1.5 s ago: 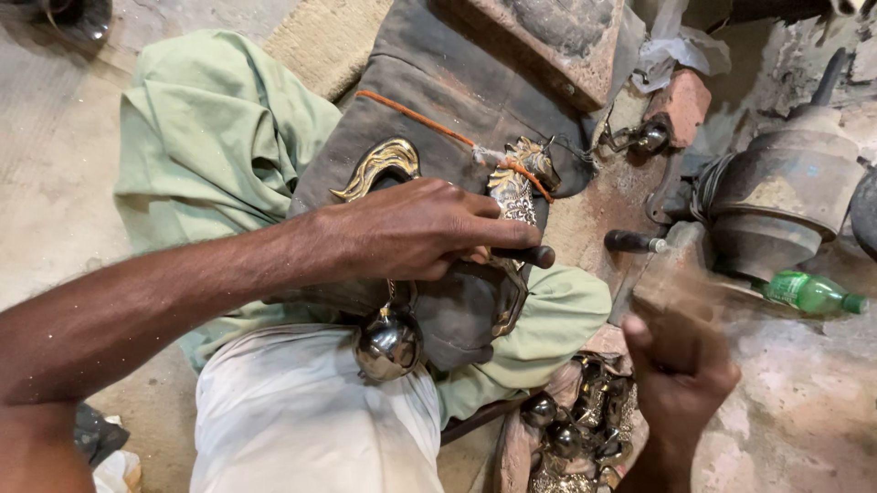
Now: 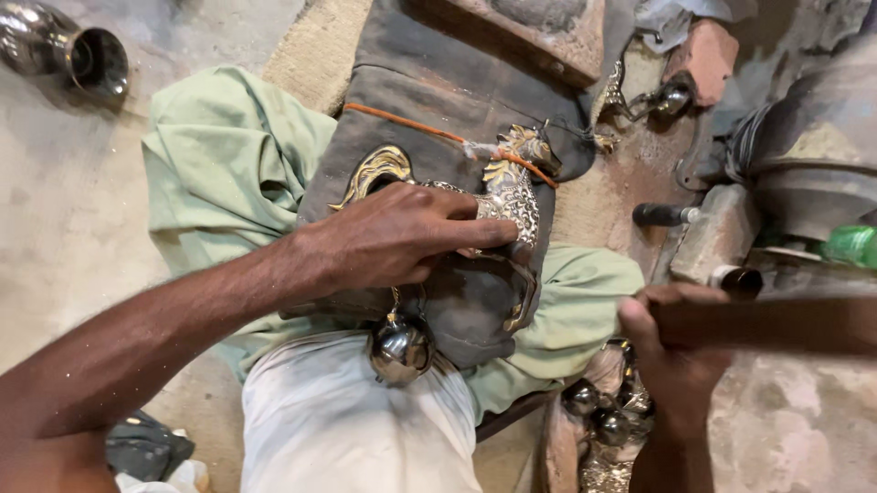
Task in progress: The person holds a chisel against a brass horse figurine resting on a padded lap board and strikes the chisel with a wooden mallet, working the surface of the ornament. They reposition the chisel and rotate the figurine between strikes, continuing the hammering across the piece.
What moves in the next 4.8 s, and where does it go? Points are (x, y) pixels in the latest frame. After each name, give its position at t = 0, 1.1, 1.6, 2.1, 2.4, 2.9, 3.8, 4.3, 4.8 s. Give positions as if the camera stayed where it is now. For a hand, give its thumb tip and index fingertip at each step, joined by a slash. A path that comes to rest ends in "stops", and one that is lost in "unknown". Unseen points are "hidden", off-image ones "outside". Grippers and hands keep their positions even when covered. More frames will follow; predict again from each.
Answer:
wooden mallet stick: (761, 325) (593, 250) (659, 239) (641, 224) (561, 243) (612, 230) (591, 241) (624, 230) (696, 210)
small dark chisel: (513, 251) (490, 220) (479, 220) (479, 223) (474, 222) (473, 225) (469, 223) stops
left hand: (434, 260)/(514, 232) (426, 246)/(494, 203) (409, 254)/(481, 203) (407, 256)/(479, 202) (406, 253)/(479, 202) (406, 256)/(476, 206) (410, 245)/(468, 203) (417, 244)/(464, 202) (419, 245)/(462, 202)
right hand: (639, 307)/(671, 300) (595, 282)/(617, 268) (601, 262)/(608, 266) (582, 267)/(601, 262) (603, 257)/(607, 256) (604, 253)/(619, 235) (619, 259)/(627, 231) (620, 253)/(637, 229) (610, 238)/(627, 225)

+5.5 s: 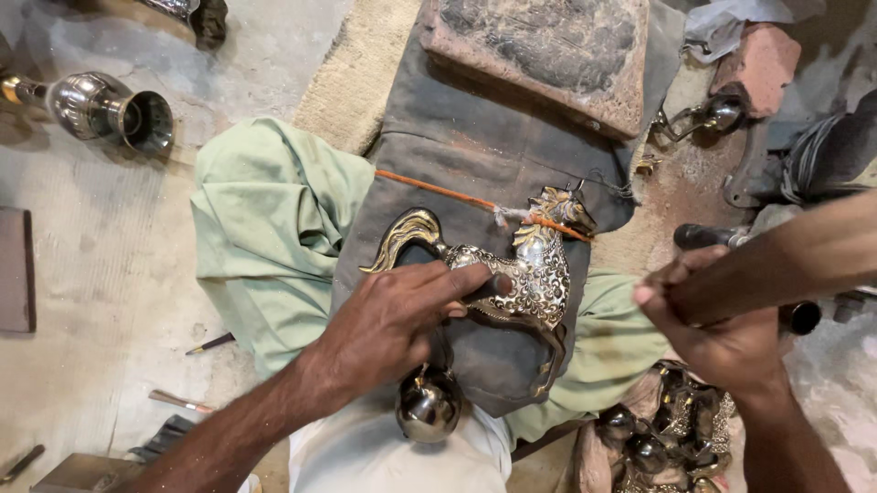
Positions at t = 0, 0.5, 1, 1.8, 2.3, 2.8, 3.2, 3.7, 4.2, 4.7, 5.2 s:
wooden mallet stick: (781, 263) (758, 212) (694, 220) (630, 250) (662, 234) (567, 278) (602, 244) (564, 274) (662, 318) (634, 299) (724, 331)
small dark chisel: (491, 286) (484, 280) (478, 275) (472, 276) (469, 275) (456, 277) (454, 270) (452, 279) (544, 282) (563, 297) (572, 305)
left hand: (425, 314)/(483, 266) (441, 315)/(474, 266) (425, 315)/(469, 258) (432, 311)/(467, 261) (427, 315)/(462, 258) (412, 314)/(455, 259) (406, 315)/(445, 254) (403, 315)/(452, 257) (531, 311)/(557, 266) (519, 322)/(573, 283) (521, 325)/(581, 293)
right hand: (654, 297)/(675, 278) (636, 283)/(651, 275) (622, 288)/(658, 286) (611, 293)/(640, 276) (609, 298)/(625, 282) (629, 312)/(607, 251) (616, 302)/(606, 244) (627, 321)/(611, 254) (657, 362)/(694, 312) (674, 339)/(697, 319) (674, 366)/(717, 330)

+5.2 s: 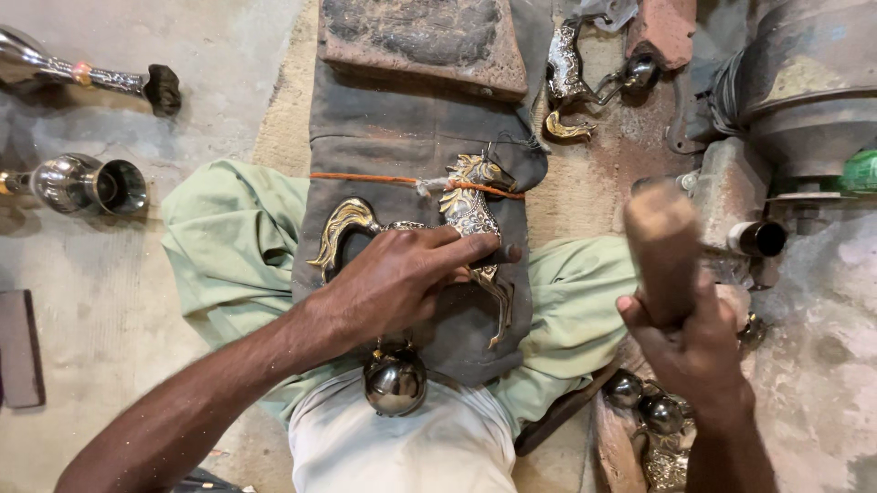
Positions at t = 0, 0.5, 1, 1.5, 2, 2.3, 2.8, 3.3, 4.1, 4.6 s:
wooden mallet stick: (663, 257) (601, 275) (616, 261) (660, 248) (661, 263) (613, 258) (682, 241) (579, 254) (546, 231) (582, 203)
small dark chisel: (499, 255) (490, 256) (489, 257) (482, 259) (476, 257) (472, 256) (469, 258) (467, 255) (439, 246) (434, 243)
left hand: (460, 285)/(501, 241) (465, 289)/(495, 241) (454, 280)/(493, 242) (444, 279)/(485, 244) (437, 277)/(477, 240) (435, 278)/(473, 244) (430, 285)/(472, 244) (421, 283)/(467, 243) (416, 275)/(441, 227) (406, 276)/(426, 231)
right hand: (628, 302)/(657, 259) (629, 310)/(649, 259) (639, 294)/(640, 254) (634, 285)/(661, 238) (638, 291)/(647, 260) (633, 282)/(652, 233) (619, 273)/(656, 239) (616, 273)/(623, 239) (613, 238)/(597, 209) (594, 219)/(600, 184)

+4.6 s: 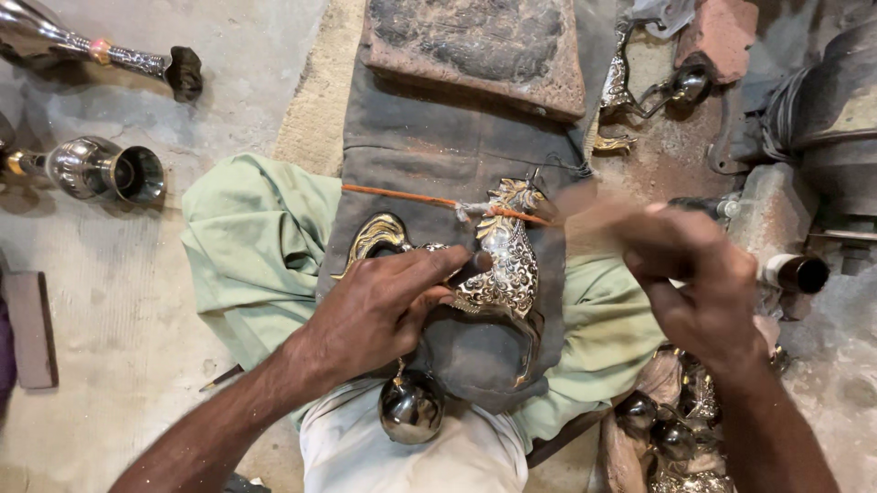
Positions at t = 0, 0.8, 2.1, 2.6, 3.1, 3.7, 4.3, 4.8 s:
wooden mallet stick: (630, 233) (601, 202) (585, 233) (573, 232) (581, 278) (483, 283) (494, 296) (474, 296)
small dark chisel: (471, 267) (453, 268) (427, 263) (425, 270) outside (359, 286) (298, 333) (204, 153)
engraved brass horse figurine on a ball: (470, 282) (470, 282) (470, 282) (470, 282) (440, 280) (412, 287) (401, 263) (401, 239)
left hand: (438, 299)/(464, 255) (435, 300)/(448, 256) (420, 293)/(430, 247) (411, 292)/(431, 246) outside (376, 328)/(374, 271) (325, 300)/(264, 328) (270, 151)/(191, 120)
right hand: (641, 250)/(654, 217) (647, 242)/(635, 199) (654, 256)/(620, 199) (631, 267)/(621, 213) (534, 317)/(557, 281) (449, 334)/(469, 288) (442, 321)/(464, 305) (428, 323)/(451, 293)

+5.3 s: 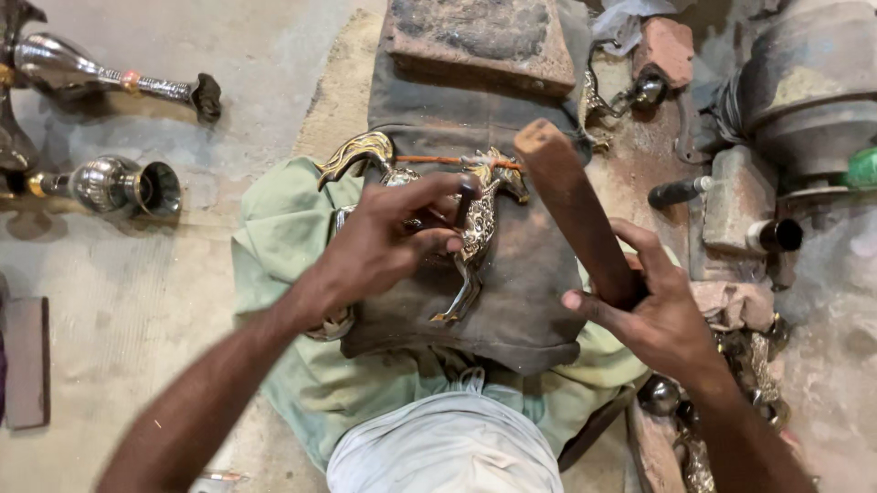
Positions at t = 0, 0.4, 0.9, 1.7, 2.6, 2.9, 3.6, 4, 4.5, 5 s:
wooden mallet stick: (582, 219) (613, 229) (617, 230) (718, 187) (673, 201) (772, 184) (701, 198) (592, 232) (595, 231) (616, 228)
small dark chisel: (463, 208) (480, 222) (477, 229) (487, 222) (493, 219) (496, 219) (494, 216) (484, 214) stops
left hand: (453, 235)/(474, 184) (451, 242)/(496, 205) (451, 247)/(481, 221) (454, 242)/(497, 213) (455, 238)/(497, 207) (451, 237)/(504, 206) (446, 239)/(504, 200) (441, 239)/(496, 200) stops
right hand: (575, 304)/(604, 231) (647, 293)/(657, 219) (729, 281)/(710, 209) (683, 258)/(720, 192) (658, 245)/(698, 217) (652, 246)/(682, 221) (627, 253)/(647, 249) (612, 268)/(635, 236) (602, 274)/(629, 241) (603, 270)/(638, 247)

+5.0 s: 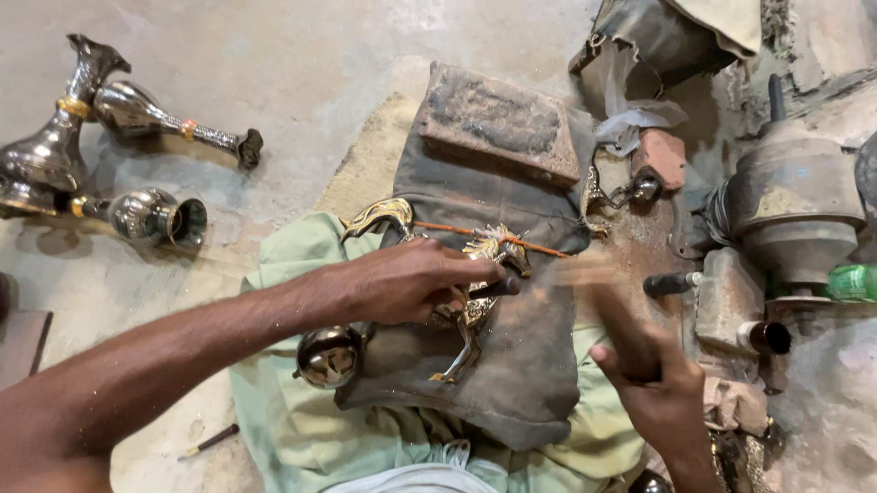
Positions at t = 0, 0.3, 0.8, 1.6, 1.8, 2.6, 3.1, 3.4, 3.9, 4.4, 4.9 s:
wooden mallet stick: (614, 315) (693, 312) (684, 310) (690, 317) (700, 322) (572, 245) (572, 242) (585, 219) (585, 219) (579, 245) (560, 215)
small dark chisel: (496, 288) (495, 289) (497, 289) (498, 290) (496, 292) (456, 283) (459, 289) (455, 280) (459, 289) (456, 280) (449, 282)
left hand: (453, 305)/(503, 274) (449, 305)/(507, 277) (450, 305)/(506, 278) (454, 303)/(503, 281) (451, 303)/(507, 278) (444, 306)/(449, 257) (442, 312)/(460, 261) (451, 309)/(453, 262) (450, 315)/(456, 270) (459, 311)/(459, 265) (457, 315)/(446, 265)
right hand: (600, 354)/(634, 336) (614, 346)/(636, 341) (613, 350)/(635, 349) (603, 357)/(620, 357) (611, 349)/(632, 341) (639, 281)/(629, 221) (660, 234)/(634, 193) (645, 247)/(628, 193) (642, 246)/(634, 193) (642, 264)/(631, 209) (639, 267)/(620, 216)

